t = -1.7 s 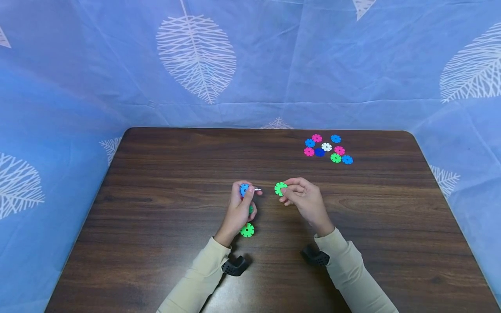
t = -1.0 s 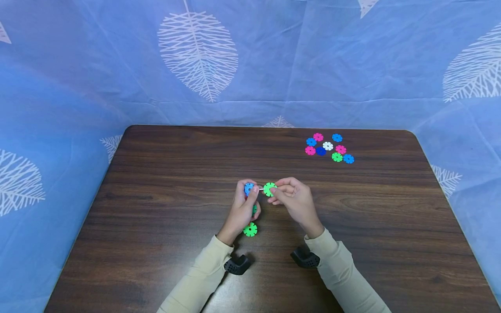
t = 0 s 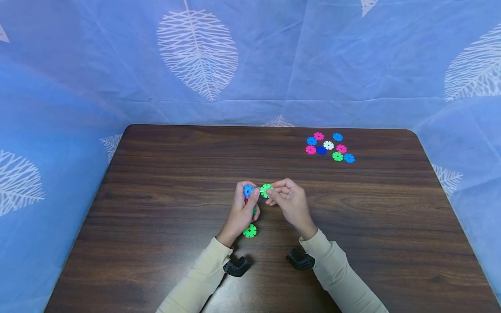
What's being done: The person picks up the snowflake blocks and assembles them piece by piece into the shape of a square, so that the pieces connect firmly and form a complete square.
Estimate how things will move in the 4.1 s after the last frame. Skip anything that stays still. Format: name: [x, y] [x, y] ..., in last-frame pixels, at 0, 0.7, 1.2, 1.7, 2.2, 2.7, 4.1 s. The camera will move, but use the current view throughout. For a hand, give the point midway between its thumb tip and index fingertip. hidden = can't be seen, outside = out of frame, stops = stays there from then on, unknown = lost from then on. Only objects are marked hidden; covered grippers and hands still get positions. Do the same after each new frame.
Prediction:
light blue snowflake block: [349, 158] [349, 158] [349, 158] [349, 158] [351, 157] [354, 161] [279, 187]
right hand: [275, 189] [286, 187] [335, 175] [358, 158] [357, 156] [364, 159] [289, 187]

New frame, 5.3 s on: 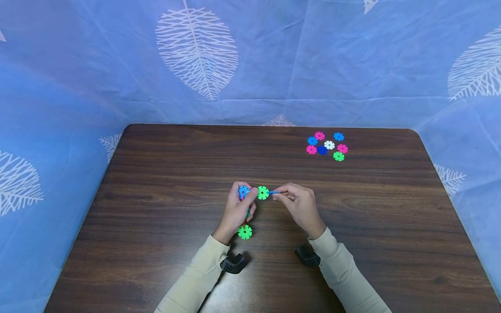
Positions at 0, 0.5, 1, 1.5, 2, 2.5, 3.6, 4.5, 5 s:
green snowflake block: [338, 156] [338, 156] [338, 156] [338, 156] [338, 156] [339, 156] [334, 172] [306, 183] [287, 190]
right hand: [279, 194] [278, 193] [284, 191] [331, 172] [347, 157] [346, 156] [340, 170] [312, 182] [295, 189]

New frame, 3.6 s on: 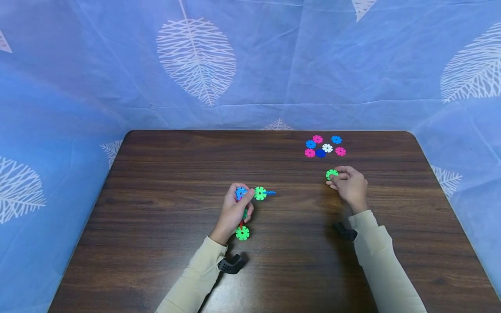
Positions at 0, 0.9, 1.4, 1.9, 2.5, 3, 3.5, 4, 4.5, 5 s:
snowflake block assembly: [245, 214] [241, 223] [242, 223] [242, 222] [243, 221] [245, 223] [247, 224] [248, 224] [249, 225] [252, 221]
green snowflake block: [332, 175] [304, 186] [286, 193] [277, 197] [273, 196] [275, 197] [275, 197] [275, 200] [275, 194] [273, 184]
left hand: [257, 190] [263, 197] [262, 198] [260, 197] [261, 196] [262, 197] [263, 198] [264, 199] [265, 196] [263, 190]
right hand: [339, 172] [311, 184] [294, 192] [287, 197] [283, 196] [284, 196] [284, 196] [283, 198] [282, 192] [268, 222]

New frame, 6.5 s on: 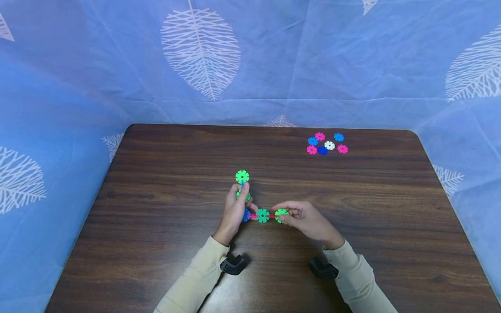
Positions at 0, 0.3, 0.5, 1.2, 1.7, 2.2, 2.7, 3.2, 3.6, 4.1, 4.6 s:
snowflake block assembly: [262, 215] [261, 216] [261, 217] [261, 220] [259, 225] [259, 223] [259, 224] [257, 224] [258, 226] stops
pink snowflake block: [343, 149] [343, 149] [343, 149] [343, 149] [343, 149] [343, 149] [343, 148] [348, 155] [334, 165] [297, 177] [274, 183]
right hand: [281, 214] [281, 216] [281, 215] [311, 186] [331, 171] [350, 154] [348, 148] [355, 155] [342, 163] [306, 177] [281, 187]

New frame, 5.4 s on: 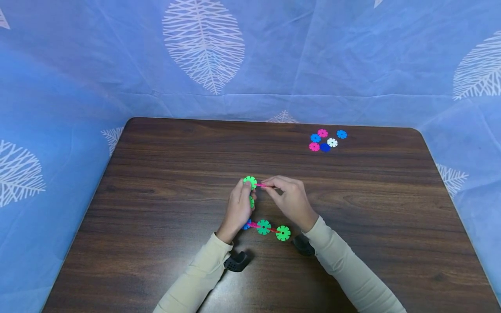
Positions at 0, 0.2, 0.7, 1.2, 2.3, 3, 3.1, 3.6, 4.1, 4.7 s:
green snowflake block: [250, 183] [248, 181] [249, 185] [239, 182] [239, 181] [240, 181] stops
pink snowflake block: [262, 185] [261, 185] [261, 187] [251, 183] [252, 182] [253, 182] stops
dark blue snowflake block: [325, 148] [325, 148] [325, 148] [325, 148] [325, 147] [327, 156] [323, 159] [299, 171] [274, 182] [266, 183]
left hand: [257, 186] [256, 186] [257, 188] [247, 183] [251, 179] [253, 179] stops
right hand: [268, 188] [266, 187] [264, 189] [300, 172] [330, 146] [335, 153] [331, 155] [308, 170] [282, 179] [274, 183]

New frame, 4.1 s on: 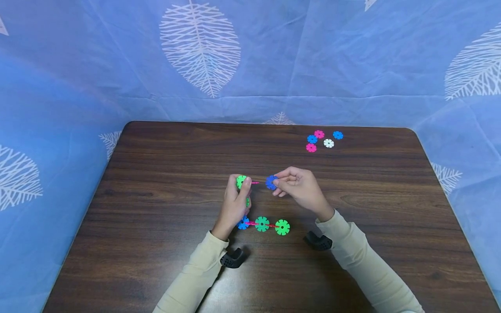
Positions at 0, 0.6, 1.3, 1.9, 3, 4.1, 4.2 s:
dark blue snowflake block: [272, 183] [263, 184] [263, 187] [265, 187] [259, 184] stops
right hand: [280, 180] [272, 183] [271, 184] [273, 185] [320, 154] stops

